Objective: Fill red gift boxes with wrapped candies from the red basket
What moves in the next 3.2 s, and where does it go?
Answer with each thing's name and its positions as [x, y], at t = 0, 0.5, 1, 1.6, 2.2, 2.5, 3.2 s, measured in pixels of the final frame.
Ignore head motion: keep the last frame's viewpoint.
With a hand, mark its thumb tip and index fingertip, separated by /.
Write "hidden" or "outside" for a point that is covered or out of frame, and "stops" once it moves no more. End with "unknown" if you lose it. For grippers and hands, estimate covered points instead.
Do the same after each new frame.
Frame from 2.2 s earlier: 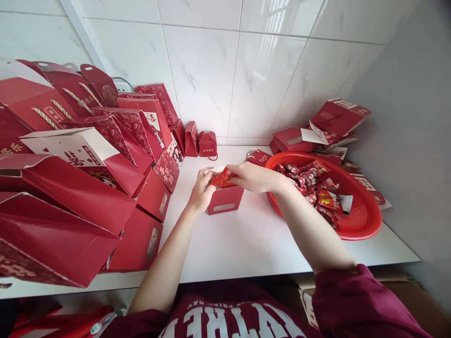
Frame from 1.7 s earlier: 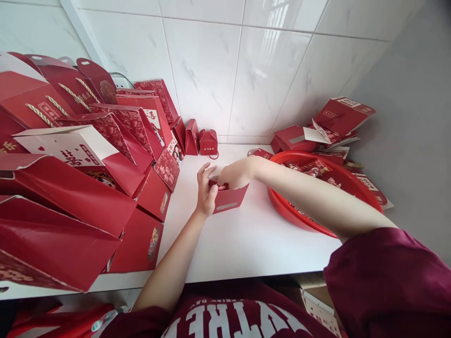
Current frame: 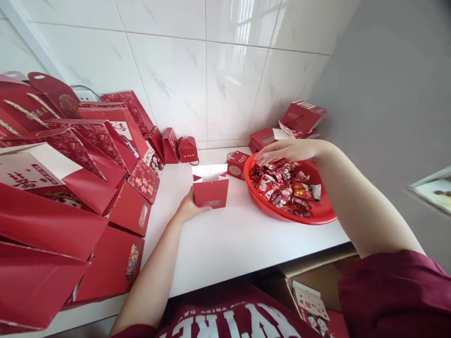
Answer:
left hand: [212, 206]/[204, 186] [200, 194]/[203, 189] [199, 192]/[202, 189] [199, 193]/[203, 191] [204, 194]/[206, 191] [214, 203]/[211, 192] [213, 207]/[209, 188]
right hand: [263, 159]/[256, 162] [278, 196]/[282, 193] [266, 176]/[274, 194] [271, 199]/[273, 199] [277, 195]/[286, 194] [275, 165]/[270, 162] [256, 171]/[248, 169]

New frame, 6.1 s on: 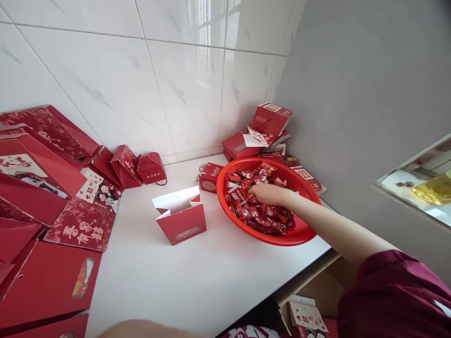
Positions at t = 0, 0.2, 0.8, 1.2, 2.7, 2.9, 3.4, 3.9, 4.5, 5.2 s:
red gift box with oval window: [182, 220] [182, 220] [182, 220] [183, 219] [173, 237] [169, 240] [165, 232] [159, 240] [126, 214] [113, 199]
right hand: [259, 198]/[251, 203] [260, 192]/[252, 195] [254, 195]/[253, 196] [264, 194]/[259, 196] [184, 215]/[184, 186] [183, 213]/[172, 201] [172, 212]/[173, 211] [174, 224]/[167, 225] [146, 213]/[151, 198] [135, 220]/[133, 215]

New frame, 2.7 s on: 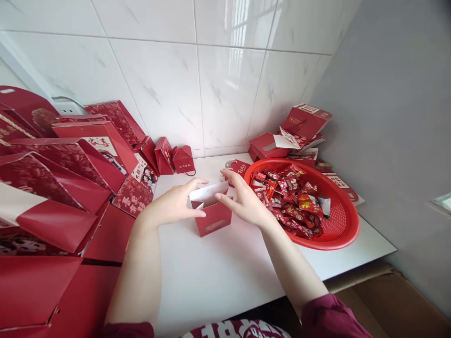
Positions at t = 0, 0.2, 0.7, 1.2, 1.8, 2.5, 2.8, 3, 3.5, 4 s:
red gift box with oval window: [212, 212] [206, 215] [200, 210] [194, 216] [165, 192] [155, 179] [158, 171] stops
left hand: [207, 210]/[208, 186] [198, 200]/[203, 196] [198, 205]/[194, 199] [176, 198]/[185, 196] [156, 199]/[146, 194] [166, 200]/[156, 194] [168, 199]/[167, 193] [169, 199]/[169, 193] [173, 197]/[172, 191] [203, 201]/[198, 191]
right hand: [219, 197]/[220, 173] [216, 197]/[208, 185] [205, 195]/[205, 195] [205, 206]/[198, 207] [178, 195]/[183, 183] [168, 200]/[167, 196] [170, 199]/[167, 199] [171, 198]/[167, 195] [176, 213]/[171, 207] [217, 216]/[213, 207]

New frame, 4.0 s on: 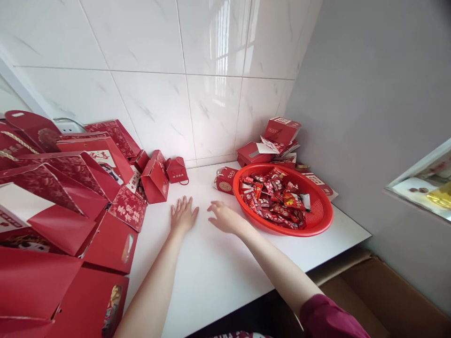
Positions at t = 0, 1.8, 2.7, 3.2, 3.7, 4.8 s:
small red gift box with rope handle: [226, 179] [185, 224] [188, 215] [195, 212] [197, 210] [198, 215]
left hand: [197, 208]/[192, 199] [171, 218]/[170, 204] [179, 218]/[179, 213] [193, 225]/[197, 227] [198, 228]/[202, 226] [199, 226]/[199, 227]
right hand: [211, 220]/[206, 211] [204, 226]/[195, 229] [201, 224]/[198, 219] [202, 221]/[202, 225] [200, 223]/[196, 217] [211, 216]/[218, 228]

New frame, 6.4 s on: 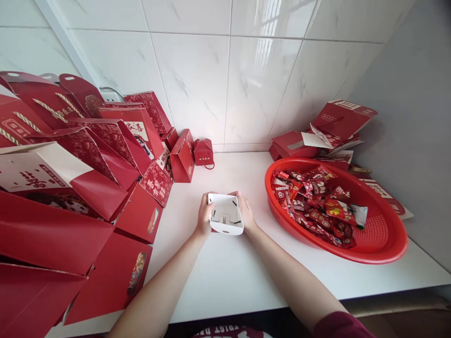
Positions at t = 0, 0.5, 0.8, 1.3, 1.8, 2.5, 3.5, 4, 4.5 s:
small red gift box with rope handle: [225, 213] [217, 206] [216, 204] [216, 205] [217, 199] [223, 200] [224, 203] [229, 205] [230, 207]
red patterned wrapped candy: hidden hidden hidden hidden hidden hidden [318, 192] [325, 191] [301, 193]
left hand: [215, 202]/[216, 197] [205, 197]/[206, 187] [205, 194]/[208, 183] [219, 216]/[212, 188] [222, 211]/[210, 187] [226, 212]/[209, 186] [229, 213]/[216, 191] [232, 218]/[222, 193] [232, 219]/[223, 194]
right hand: [237, 191]/[226, 202] [235, 201]/[228, 196] [231, 209]/[226, 212] [227, 213]/[225, 215] [228, 201]/[228, 185] [358, 192]/[350, 178] [320, 198]/[313, 182] [329, 196]/[322, 187] [314, 199]/[305, 190]

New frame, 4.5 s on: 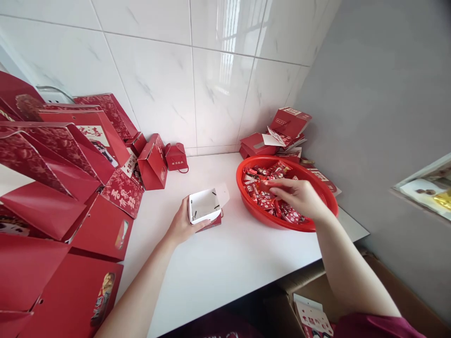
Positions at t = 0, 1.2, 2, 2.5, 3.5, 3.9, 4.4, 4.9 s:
small red gift box with rope handle: [206, 208] [207, 210] [207, 210] [207, 210] [207, 214] [195, 207] stops
red patterned wrapped candy: [264, 186] [207, 213] [207, 212] [208, 212] [206, 216] [189, 205] [193, 208] [195, 213]
dark red wrapped candy: hidden hidden [285, 178] [286, 178] [241, 181] [218, 195] [212, 198] [203, 207]
left hand: [209, 220]/[198, 197] [210, 224]/[201, 201] [210, 223]/[201, 200] [211, 223]/[201, 200] [209, 227]/[199, 201] [200, 217]/[180, 191] [203, 219]/[183, 193] [204, 218]/[190, 198]

